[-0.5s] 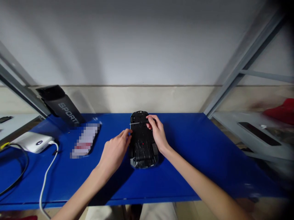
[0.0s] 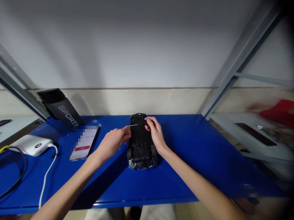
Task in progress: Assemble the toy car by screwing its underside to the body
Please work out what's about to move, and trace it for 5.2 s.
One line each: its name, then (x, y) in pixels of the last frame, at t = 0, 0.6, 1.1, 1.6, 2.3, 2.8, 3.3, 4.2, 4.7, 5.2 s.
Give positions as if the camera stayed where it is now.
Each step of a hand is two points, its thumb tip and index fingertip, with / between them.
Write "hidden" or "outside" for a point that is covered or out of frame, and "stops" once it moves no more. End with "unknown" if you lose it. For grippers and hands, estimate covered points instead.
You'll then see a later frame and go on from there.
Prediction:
small black-handled screwdriver: (143, 123) (143, 124) (142, 124) (142, 123) (156, 120) (153, 122) (147, 119) (150, 120) stops
left hand: (130, 135)/(129, 138) (130, 137)/(130, 135) (130, 134)/(130, 135) (128, 138)/(127, 140) (128, 125)/(128, 120) stops
right hand: (148, 119)/(145, 121) (148, 119)/(145, 121) (148, 120)/(145, 121) (148, 120)/(145, 121) (156, 113)/(157, 119) (151, 118)/(154, 122) (143, 120)/(145, 122) (150, 118)/(145, 117) stops

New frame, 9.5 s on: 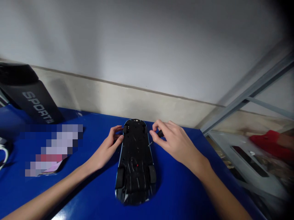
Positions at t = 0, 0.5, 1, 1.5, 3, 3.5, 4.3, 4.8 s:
right hand: (155, 133)/(155, 133) (155, 133)/(154, 134) (155, 134)/(154, 133) (155, 133)/(149, 129) (156, 135)/(148, 132) (156, 136)/(148, 132) (156, 135)/(151, 128) (156, 135)/(150, 130)

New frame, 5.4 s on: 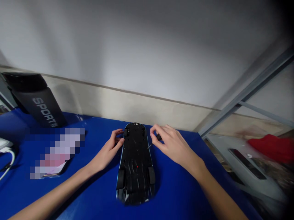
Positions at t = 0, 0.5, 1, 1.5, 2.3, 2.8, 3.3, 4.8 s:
right hand: (154, 135)/(152, 136) (154, 138)/(153, 137) (155, 137)/(152, 134) (154, 137)/(152, 134) (156, 140)/(152, 133) (158, 144)/(153, 133) (159, 144)/(152, 135) (155, 136)/(151, 133)

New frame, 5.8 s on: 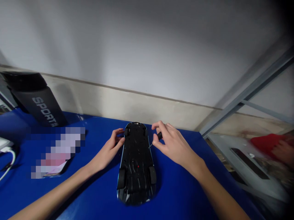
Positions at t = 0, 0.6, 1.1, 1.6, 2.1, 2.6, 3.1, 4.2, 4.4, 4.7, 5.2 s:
black toy car: (137, 163) (135, 159) (137, 161) (135, 160) stops
small black-handled screwdriver: (158, 137) (155, 139) (163, 138) (178, 135) (176, 134) stops
left hand: (124, 137)/(125, 130) (124, 136)/(124, 126) (145, 152)/(150, 147) (150, 153)/(153, 149) (154, 153)/(151, 152) (152, 152)/(151, 151) (152, 153)/(152, 153) (154, 153)/(149, 154) (152, 153)/(150, 153) (151, 156)/(151, 157) (156, 158)/(152, 155)
right hand: (157, 135)/(153, 131) (157, 141)/(153, 139) (162, 138)/(160, 134) (186, 131)/(182, 131) (181, 130)/(180, 131) stops

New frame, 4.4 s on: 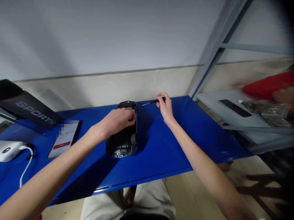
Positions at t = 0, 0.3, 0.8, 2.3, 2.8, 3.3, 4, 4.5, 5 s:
black toy car: (123, 130) (123, 130) (123, 130) (125, 131) (128, 132) stops
small black-handled screwdriver: (154, 101) (154, 101) (154, 101) (144, 106) (135, 110) (142, 108) (144, 119) (143, 120) hidden
left hand: (134, 120)/(133, 121) (132, 122)/(133, 123) (137, 123)/(135, 122) (107, 125)/(108, 127) (111, 134)/(113, 120) (112, 130)/(113, 120) (111, 126)/(112, 120) (109, 119)/(110, 113) (111, 115)/(114, 106)
right hand: (158, 96)/(158, 97) (158, 96)/(158, 97) (158, 96)/(158, 97) (148, 102)/(146, 102) (138, 108)/(137, 107) (143, 106)/(142, 107) (145, 124)/(146, 122) (144, 115)/(147, 117) (117, 107)/(124, 102)

